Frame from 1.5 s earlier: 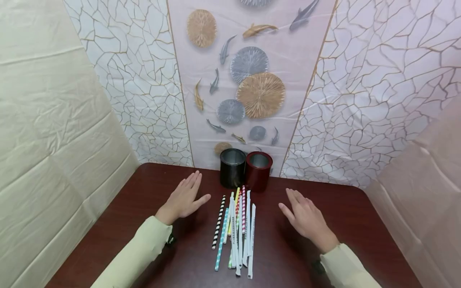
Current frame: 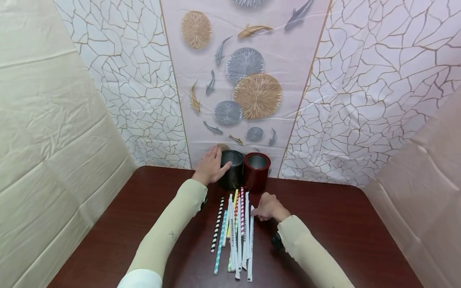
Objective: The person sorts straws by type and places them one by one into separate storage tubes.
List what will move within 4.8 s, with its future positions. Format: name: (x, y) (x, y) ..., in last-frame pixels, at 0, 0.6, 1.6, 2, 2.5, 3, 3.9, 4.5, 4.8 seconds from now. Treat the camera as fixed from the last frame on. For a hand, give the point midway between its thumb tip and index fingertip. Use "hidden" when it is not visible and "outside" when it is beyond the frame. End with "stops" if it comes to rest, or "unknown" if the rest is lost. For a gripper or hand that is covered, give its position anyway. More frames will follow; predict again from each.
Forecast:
white paper-wrapped straw: (251, 243) (251, 243) (253, 240) (255, 231) (255, 208) (255, 178) (242, 121) (240, 138) (235, 149)
right hand: (259, 214) (258, 214) (257, 210) (258, 201) (259, 181) (260, 150) (253, 100) (251, 126) (247, 136)

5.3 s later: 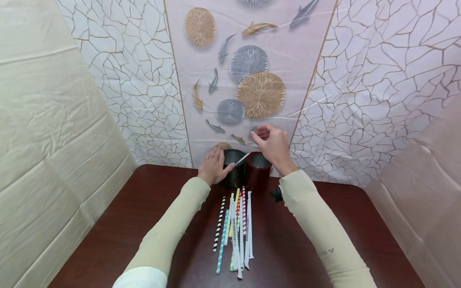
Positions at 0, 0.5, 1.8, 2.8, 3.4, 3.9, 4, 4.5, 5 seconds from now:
white paper-wrapped straw: (250, 224) (250, 224) (250, 224) (250, 224) (251, 224) (255, 223) (255, 222) (258, 217) (259, 206)
right hand: (258, 131) (264, 148) (260, 194) (255, 203) (254, 203) (257, 201) (258, 200) (260, 195) (259, 183)

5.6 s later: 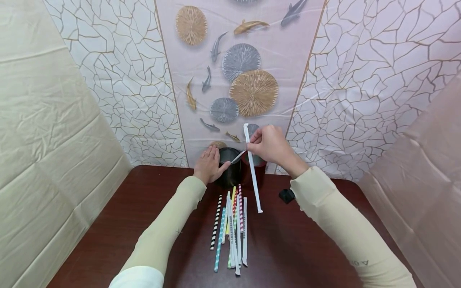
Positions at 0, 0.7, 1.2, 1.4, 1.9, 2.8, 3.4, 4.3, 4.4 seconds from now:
white paper-wrapped straw: (253, 169) (247, 127) (246, 117) (245, 118) (238, 131) (224, 159) stops
right hand: (253, 145) (254, 108) (255, 103) (255, 107) (248, 122) (254, 130) (258, 145) (260, 182) (259, 186)

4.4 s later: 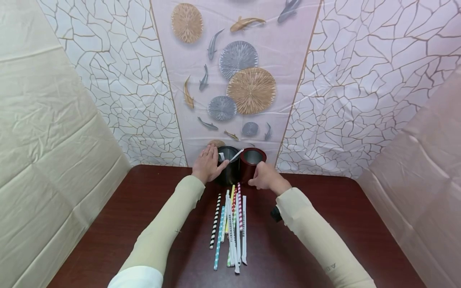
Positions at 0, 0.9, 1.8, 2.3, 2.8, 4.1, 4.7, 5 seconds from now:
white paper-wrapped straw: (244, 230) (244, 230) (244, 230) (245, 230) (248, 227) (254, 196) (245, 153) (241, 138)
right hand: (257, 184) (251, 204) (250, 203) (248, 203) (250, 200) (252, 171) (250, 130) (249, 118)

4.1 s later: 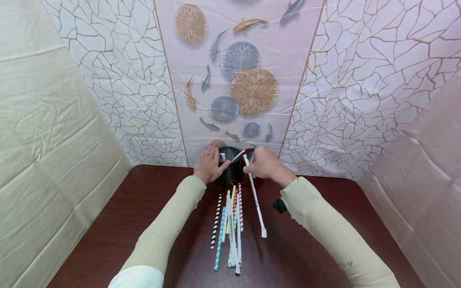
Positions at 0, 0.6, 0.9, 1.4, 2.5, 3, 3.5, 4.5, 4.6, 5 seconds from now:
white paper-wrapped straw: (255, 196) (246, 153) (243, 138) (238, 128) (235, 156) stops
right hand: (253, 172) (252, 130) (251, 118) (249, 116) (246, 131) (250, 150) (251, 173) (246, 200) (245, 202) (243, 207)

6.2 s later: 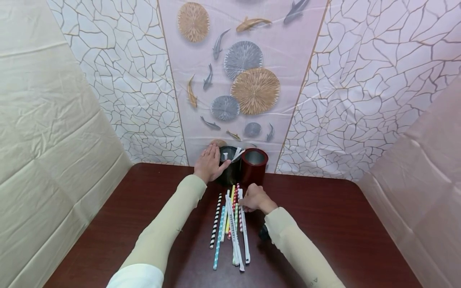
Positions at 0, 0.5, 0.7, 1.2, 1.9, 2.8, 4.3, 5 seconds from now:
white paper-wrapped straw: (244, 226) (248, 217) (249, 213) (251, 194) (247, 147) (238, 126) (235, 156) (235, 156)
right hand: (246, 204) (248, 195) (249, 190) (249, 173) (249, 127) (246, 117) (241, 137) (239, 180)

